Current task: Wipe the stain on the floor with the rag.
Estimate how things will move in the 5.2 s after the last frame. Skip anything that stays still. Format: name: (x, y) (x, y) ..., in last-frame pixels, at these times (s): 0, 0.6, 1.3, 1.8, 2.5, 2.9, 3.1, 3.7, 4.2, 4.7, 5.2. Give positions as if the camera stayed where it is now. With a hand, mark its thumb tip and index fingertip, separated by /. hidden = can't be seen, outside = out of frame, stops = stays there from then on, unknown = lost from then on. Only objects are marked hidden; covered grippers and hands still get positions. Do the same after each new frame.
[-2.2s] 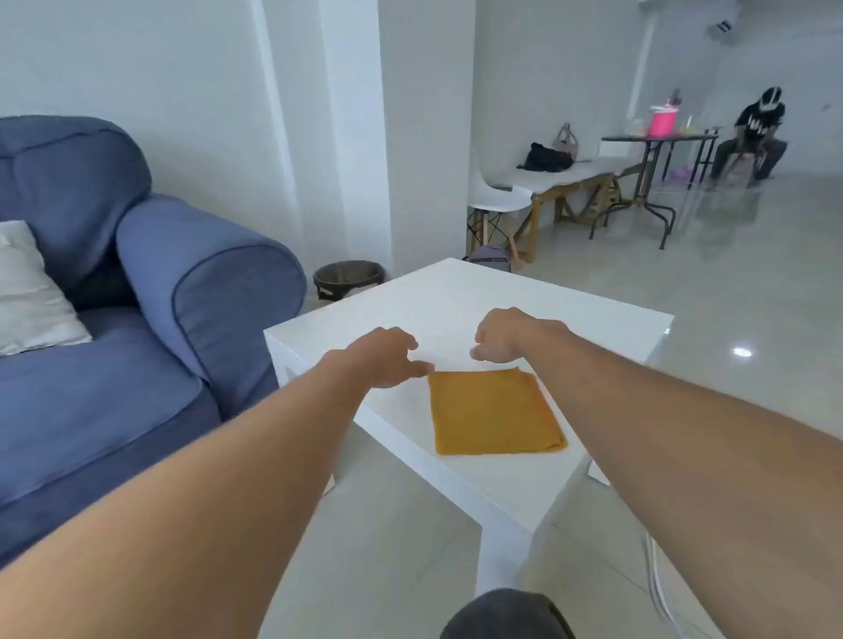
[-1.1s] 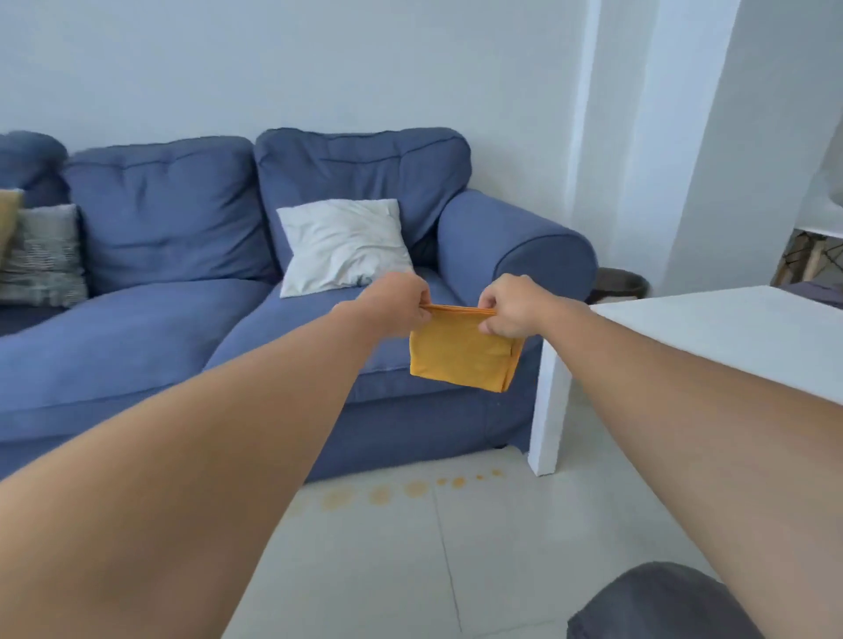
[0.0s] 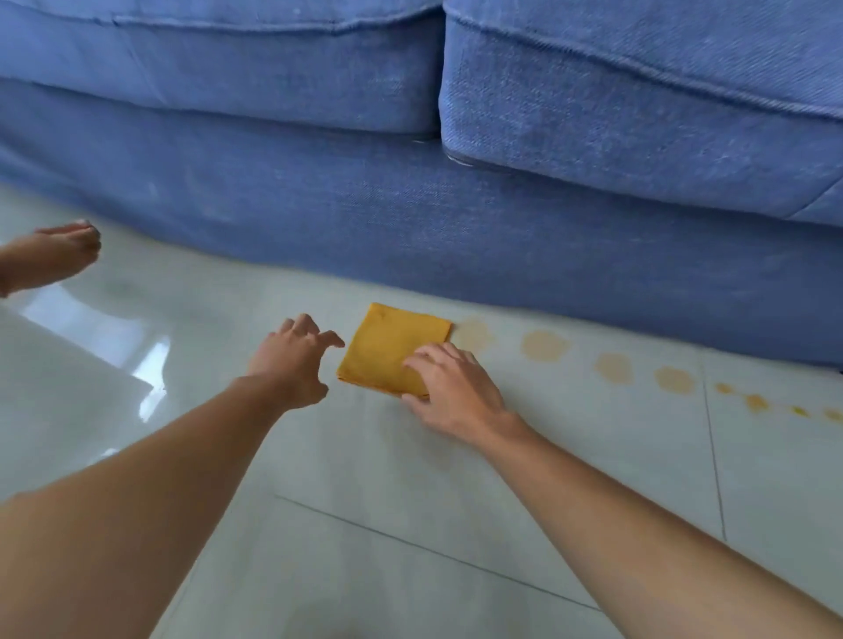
folded yellow rag: (394, 350) (382, 333) (352, 422) (459, 351) (352, 379) (526, 365) (518, 457) (489, 352) (553, 498) (546, 373) (639, 527)
left hand: (329, 383)/(340, 339) (416, 330)/(408, 297) (390, 422)/(379, 380) (496, 359)/(487, 325) (391, 374)/(374, 340) (568, 376)/(558, 341) (565, 477)/(561, 427) (532, 357)/(514, 321) (606, 529)/(601, 471) (596, 381)/(576, 341) (703, 572)/(703, 511)
right hand: (408, 395)/(408, 366) (501, 423)/(513, 387) (542, 449)/(556, 415) (546, 446)/(555, 416) (577, 481)/(592, 446) (602, 478)/(602, 444) (664, 501)/(662, 466) (681, 517)/(688, 477) (743, 553)/(744, 514) (742, 558)/(750, 515) (829, 578)/(832, 545)

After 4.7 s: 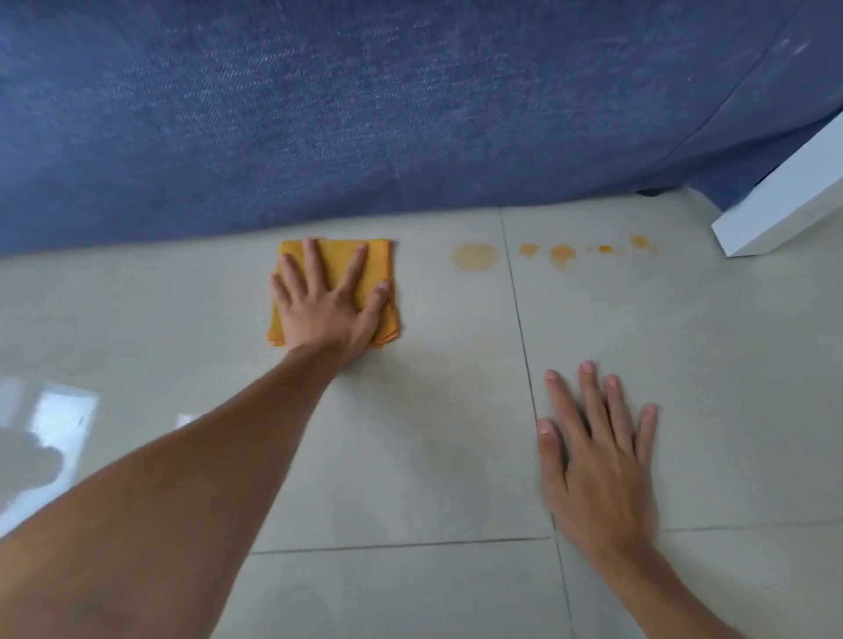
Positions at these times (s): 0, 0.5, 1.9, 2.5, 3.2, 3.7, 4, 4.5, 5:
folded yellow rag: (333, 294) (455, 436) (503, 249) (512, 400) (677, 355) (433, 463) (224, 476) (92, 352) (439, 286)
left hand: (382, 284)/(357, 244) (509, 459)/(505, 393) (559, 247)/(529, 207) (563, 428)/(559, 365) (744, 387)/(732, 329) (499, 481)/(482, 408) (283, 477)/(263, 411) (146, 331)/(118, 295) (492, 290)/(471, 246)
right hand: (553, 427)/(562, 377) (630, 418)/(639, 380) (689, 423)/(710, 378) (724, 424)/(740, 389) (761, 421)/(776, 388) (521, 425)/(541, 377) (405, 427)/(430, 376) (394, 431)/(421, 378) (554, 407)/(570, 367)

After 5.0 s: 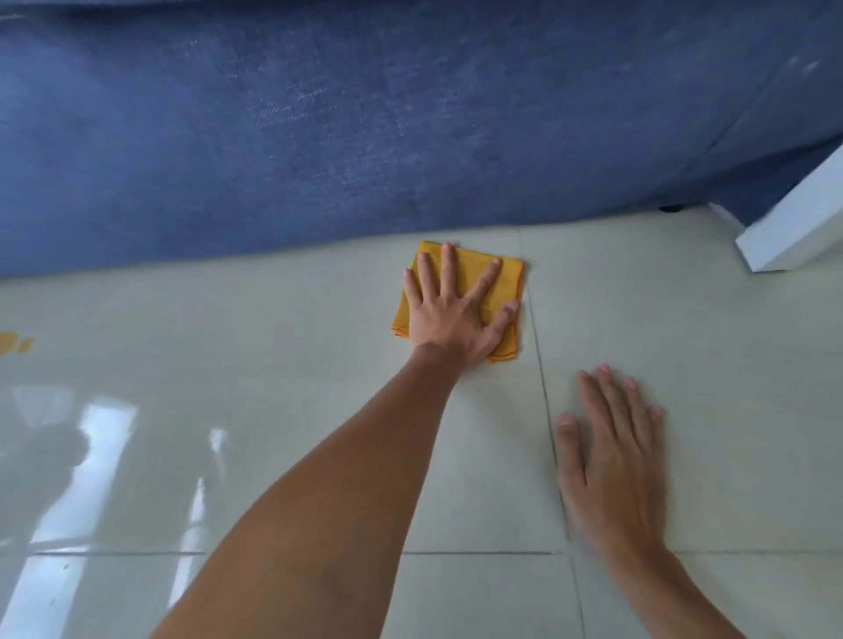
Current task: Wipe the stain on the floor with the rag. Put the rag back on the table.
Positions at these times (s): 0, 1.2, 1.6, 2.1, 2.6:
folded yellow rag: (460, 300) (579, 472) (656, 415) hidden hidden
left hand: (511, 304)/(492, 262) (531, 392)/(555, 379) (569, 348)/(590, 337) unknown
right hand: (573, 420)/(590, 380) (608, 427)/(608, 397) (759, 414)/(743, 386) unknown

